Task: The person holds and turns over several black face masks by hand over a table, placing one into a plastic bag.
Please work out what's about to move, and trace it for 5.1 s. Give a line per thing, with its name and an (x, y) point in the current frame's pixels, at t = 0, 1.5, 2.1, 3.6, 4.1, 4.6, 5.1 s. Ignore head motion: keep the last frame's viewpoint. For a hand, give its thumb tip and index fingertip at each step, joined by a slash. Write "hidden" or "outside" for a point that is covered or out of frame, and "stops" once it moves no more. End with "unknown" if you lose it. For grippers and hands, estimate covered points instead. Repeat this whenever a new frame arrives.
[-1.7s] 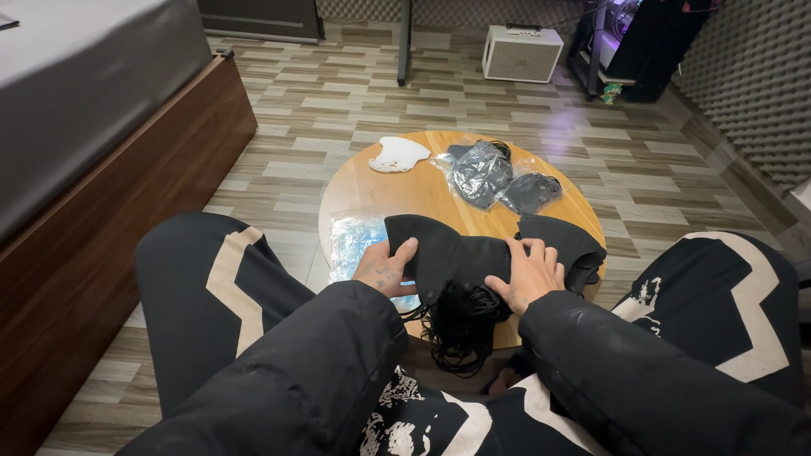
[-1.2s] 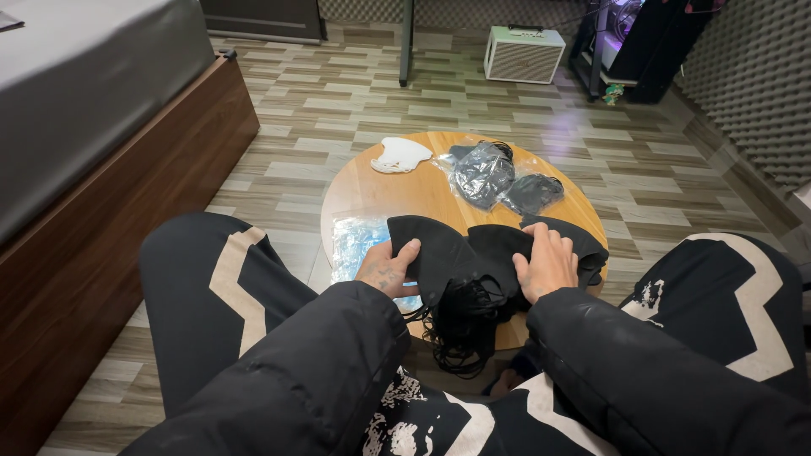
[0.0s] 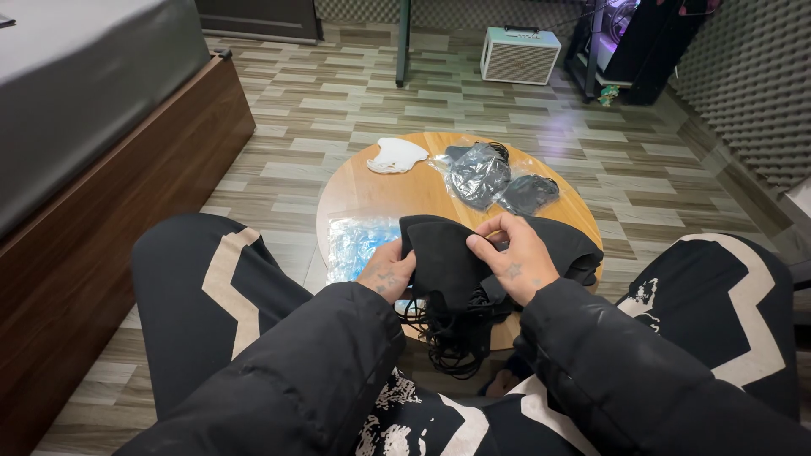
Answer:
stack of black face masks: (437, 253) (449, 261) (424, 251) (418, 241) (422, 229) (447, 255) (454, 261)
black face mask: hidden hidden (484, 262) (526, 244) (448, 263) (453, 257) hidden
left hand: (433, 237)/(439, 245) (414, 212)/(423, 214) (425, 243)/(418, 253) (416, 233)/(410, 246) (437, 237)/(435, 249) (438, 220)/(437, 248) (454, 223)/(451, 240)
right hand: (470, 241)/(477, 235) (469, 242)/(463, 248) (495, 260)/(503, 242) (553, 227)/(549, 220) (471, 238)/(474, 233) (477, 234)/(485, 236) (475, 232)/(472, 241)

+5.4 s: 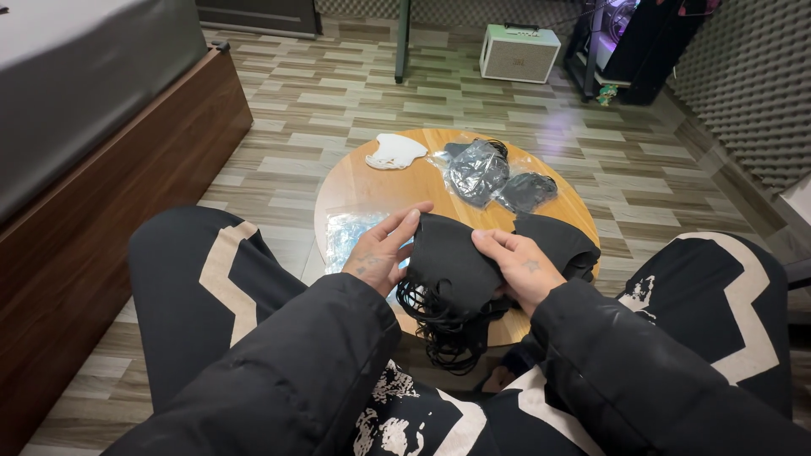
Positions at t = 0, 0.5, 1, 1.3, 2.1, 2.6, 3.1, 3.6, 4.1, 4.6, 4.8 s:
stack of black face masks: (450, 260) (448, 264) (454, 257) (429, 249) (414, 246) (412, 242) (425, 234) (441, 250) (447, 261) stops
black face mask: hidden hidden hidden (486, 262) (491, 257) (514, 245) (441, 253) (448, 252) hidden hidden hidden
left hand: (417, 214)/(424, 205) (421, 213)/(433, 213) (442, 235)/(447, 239) (419, 238)/(413, 244) (404, 237)/(395, 239) (401, 234)/(396, 238) (424, 233)/(422, 238) (440, 238)/(442, 248) (441, 234)/(444, 252) (412, 209)/(419, 211) (409, 207)/(419, 210)
right hand: (473, 234)/(466, 247) (467, 237)/(464, 258) (471, 220)/(470, 240) (488, 238)/(496, 236) (517, 251)/(524, 241) (548, 230)/(542, 223) (473, 240)/(475, 229) (474, 236)/(485, 233) (461, 234)/(461, 238) (463, 234)/(457, 248) (465, 233)/(458, 245)

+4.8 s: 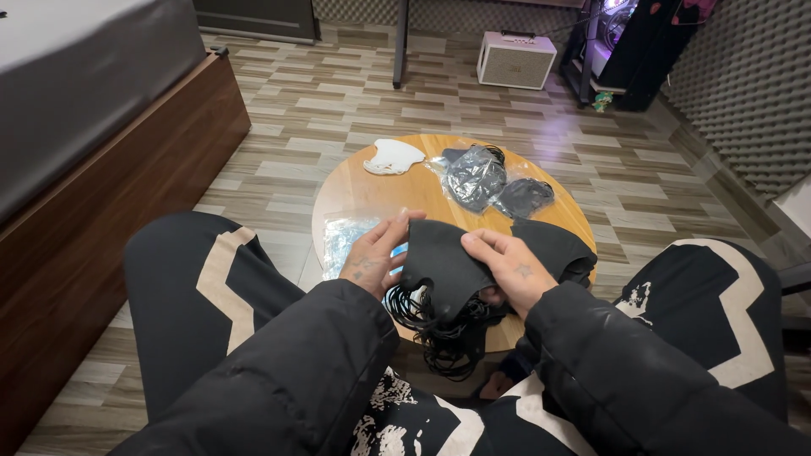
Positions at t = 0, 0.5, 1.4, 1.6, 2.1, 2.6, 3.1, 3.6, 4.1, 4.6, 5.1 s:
stack of black face masks: (444, 263) (419, 250) (421, 250) (422, 249) (413, 241) (415, 231) (436, 253) (445, 263) (445, 264) (442, 266) (448, 266)
black face mask: hidden (480, 267) (488, 262) (490, 261) (479, 263) (443, 263) (446, 261) hidden hidden hidden hidden
left hand: (409, 211)/(419, 214) (414, 241)/(407, 247) (414, 242)/(403, 243) (413, 241)/(405, 243) (411, 236)/(408, 245) (423, 239)/(420, 241) (435, 242)/(435, 244) (436, 239)/(435, 235) (413, 215)/(417, 209) (412, 215)/(421, 217) (445, 253)/(441, 261)
right hand: (464, 237)/(458, 249) (492, 246)/(501, 240) (509, 252)/(514, 246) (516, 243)/(512, 237) (497, 239)/(487, 234) (469, 243)/(476, 241) (466, 239)/(474, 239) (464, 237)/(465, 235) (464, 240)/(455, 244) (462, 243)/(452, 251) (463, 229)/(460, 242)

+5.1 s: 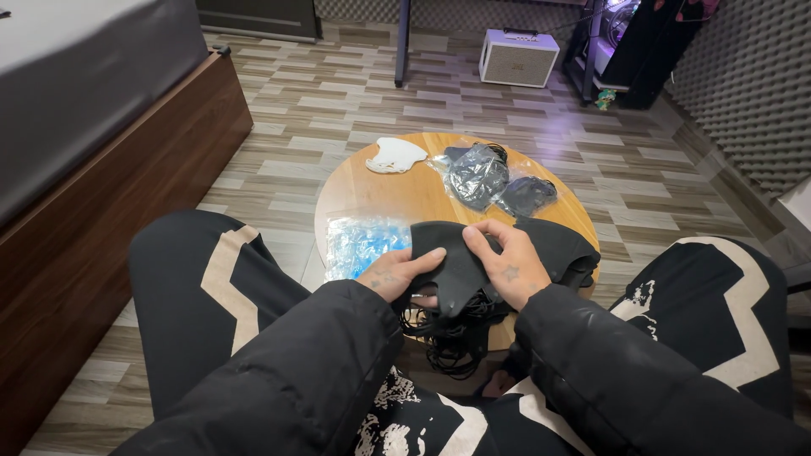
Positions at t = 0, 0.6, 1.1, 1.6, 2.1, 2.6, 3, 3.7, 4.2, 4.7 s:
stack of black face masks: (450, 263) (422, 250) (420, 249) (415, 243) (420, 233) (440, 257) (446, 258) (454, 261) (449, 262) (449, 253)
black face mask: hidden (483, 265) (486, 263) (512, 248) (440, 261) (448, 260) (450, 259) hidden hidden hidden
left hand: (446, 251)/(442, 259) (418, 240)/(406, 243) (413, 240)/(405, 243) (406, 233)/(399, 239) (430, 236)/(428, 247) (444, 241)/(440, 261) (438, 217)/(427, 240) (417, 211)/(419, 209) (416, 210)/(426, 208) (422, 210)/(435, 221)
right hand: (464, 226)/(461, 240) (487, 280)/(502, 249) (503, 259)/(509, 248) (544, 231)/(541, 226) (464, 246)/(468, 237) (472, 243)/(480, 240) (474, 241)/(483, 236) (476, 238)/(468, 243) (464, 237)/(456, 250) (463, 226)/(459, 235)

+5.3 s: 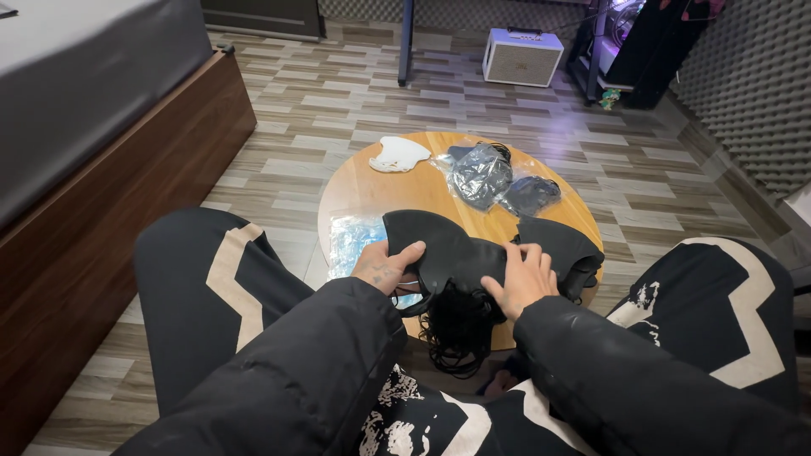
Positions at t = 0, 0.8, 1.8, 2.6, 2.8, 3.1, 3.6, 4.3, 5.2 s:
stack of black face masks: (428, 247) (425, 244) (432, 243) (451, 257) (452, 257) (446, 261) (443, 258) (446, 254) (417, 244)
black face mask: (485, 265) (494, 259) (443, 248) hidden hidden hidden hidden hidden hidden
left hand: (428, 242)/(420, 249) (426, 240)/(420, 248) (443, 236)/(441, 256) (446, 233)/(446, 246) (417, 205)/(421, 212) (412, 208)/(425, 208) (409, 201)/(425, 205) (443, 249)/(436, 257) (420, 237)/(415, 247)
right hand: (486, 278)/(505, 249) (517, 252)/(518, 247) (469, 233)/(478, 231) (472, 226)/(473, 228) (476, 231)/(470, 235) (467, 234)/(458, 244) (463, 234)/(454, 245) (463, 215)/(458, 227) (495, 264)/(503, 250)

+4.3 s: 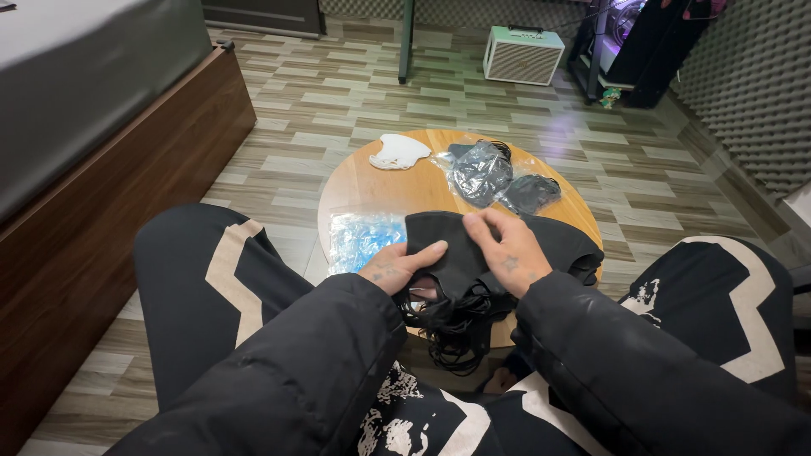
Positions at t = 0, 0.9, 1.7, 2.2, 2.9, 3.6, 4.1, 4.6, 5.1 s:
stack of black face masks: (449, 253) (419, 243) (414, 236) (431, 245) (444, 251) (456, 261) (452, 261) (455, 256) (434, 243)
black face mask: hidden (478, 265) (515, 253) (443, 253) (450, 253) hidden hidden hidden hidden
left hand: (445, 248)/(438, 256) (423, 236)/(417, 246) (417, 230)/(407, 242) (444, 244)/(436, 257) (455, 242)/(452, 256) (436, 223)/(438, 237) (422, 209)/(436, 209) (423, 209)/(436, 215) (427, 232)/(419, 241)
right hand: (466, 214)/(461, 226) (497, 263)/(505, 250) (533, 237)/(528, 229) (473, 242)/(481, 235) (477, 236)/(486, 232) (469, 230)/(470, 244) (470, 234)/(461, 245) (469, 230)/(463, 243) (490, 226)/(488, 235)

